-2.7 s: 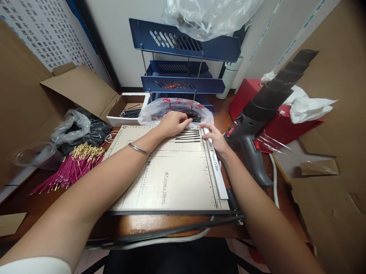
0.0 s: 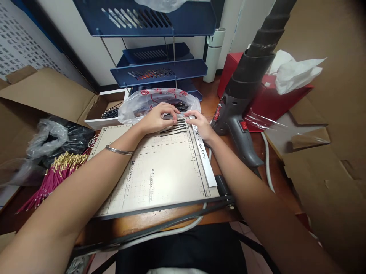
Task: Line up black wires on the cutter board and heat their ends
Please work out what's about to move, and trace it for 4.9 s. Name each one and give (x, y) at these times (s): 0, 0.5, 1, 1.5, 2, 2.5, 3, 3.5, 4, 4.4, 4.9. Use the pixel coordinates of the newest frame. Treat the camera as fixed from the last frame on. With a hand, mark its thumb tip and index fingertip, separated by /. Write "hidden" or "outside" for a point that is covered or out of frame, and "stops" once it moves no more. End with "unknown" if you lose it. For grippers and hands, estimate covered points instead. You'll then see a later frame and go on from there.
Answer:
left hand: (177, 122)/(174, 123) (179, 123)/(175, 124) (179, 124)/(175, 124) (178, 122)/(175, 123) (179, 117)/(176, 119) (176, 116)/(175, 118) (177, 112)/(173, 120) (177, 114)/(174, 120) stops

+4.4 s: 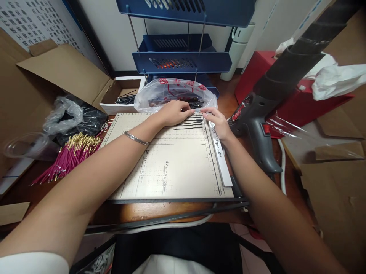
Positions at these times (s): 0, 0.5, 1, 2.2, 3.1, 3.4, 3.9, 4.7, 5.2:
left hand: (195, 111)/(189, 115) (195, 111)/(189, 116) (195, 111)/(189, 115) (195, 111)/(189, 116) (195, 111)/(191, 114) (193, 117)/(192, 118) (196, 118)/(194, 118) (197, 119)/(194, 120) (195, 115)/(193, 116)

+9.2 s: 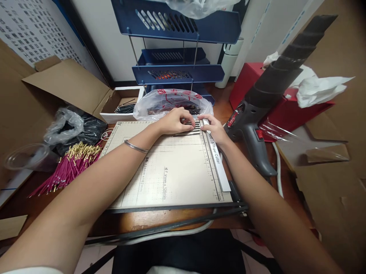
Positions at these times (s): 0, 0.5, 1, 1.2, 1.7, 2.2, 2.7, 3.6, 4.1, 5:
left hand: (194, 128)/(194, 129) (194, 128)/(194, 129) (195, 131)/(192, 130) (196, 131)/(192, 130) (192, 114)/(189, 117) (192, 122)/(191, 123) (193, 119)/(192, 121) (193, 123)/(191, 123) (195, 122)/(191, 123) (195, 120)/(189, 121)
right hand: (201, 128)/(198, 119) (201, 129)/(198, 119) (202, 130)/(198, 118) (201, 130)/(197, 118) (208, 116)/(209, 109) (250, 146)/(257, 131) (250, 148)/(259, 129) (252, 147)/(258, 129) stops

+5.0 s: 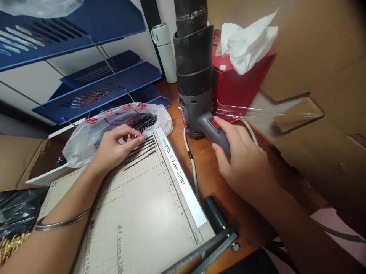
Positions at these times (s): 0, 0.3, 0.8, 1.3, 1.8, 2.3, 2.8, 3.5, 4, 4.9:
left hand: (146, 139)/(142, 141) (145, 137)/(142, 139) (148, 141)/(145, 136) (148, 146)/(147, 140) (147, 155)/(147, 156) (150, 155)/(149, 156) (149, 154)/(148, 157) (149, 153)/(149, 154) (145, 151)/(146, 155) (144, 147)/(146, 150)
right hand: (220, 146)/(214, 119) (220, 147)/(214, 118) (220, 147)/(213, 118) (192, 148)/(183, 135) (155, 167)/(155, 155) (156, 167)/(155, 152) (153, 171)/(153, 153) (153, 169)/(158, 143) (155, 167)/(158, 145) (145, 169)/(154, 144)

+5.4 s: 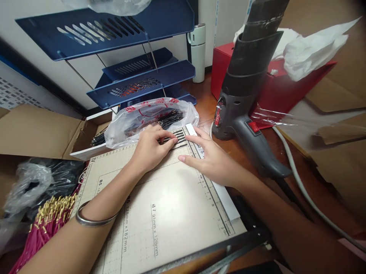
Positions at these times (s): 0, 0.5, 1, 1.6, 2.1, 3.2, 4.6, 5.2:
dark gray heat gun: (241, 89) (241, 89) (241, 89) (241, 89) (241, 89) (245, 86) hidden outside
left hand: (176, 138)/(176, 142) (174, 135)/(174, 138) (174, 136)/(174, 139) (173, 134)/(173, 137) (166, 128)/(167, 131) (150, 125)/(150, 128) (151, 126)/(151, 133) (150, 128)/(153, 135)
right hand: (179, 158)/(182, 138) (183, 130)/(184, 119) (182, 132)/(181, 123) (181, 130)/(181, 126) (190, 119)/(188, 119) (258, 85)/(226, 100) unknown

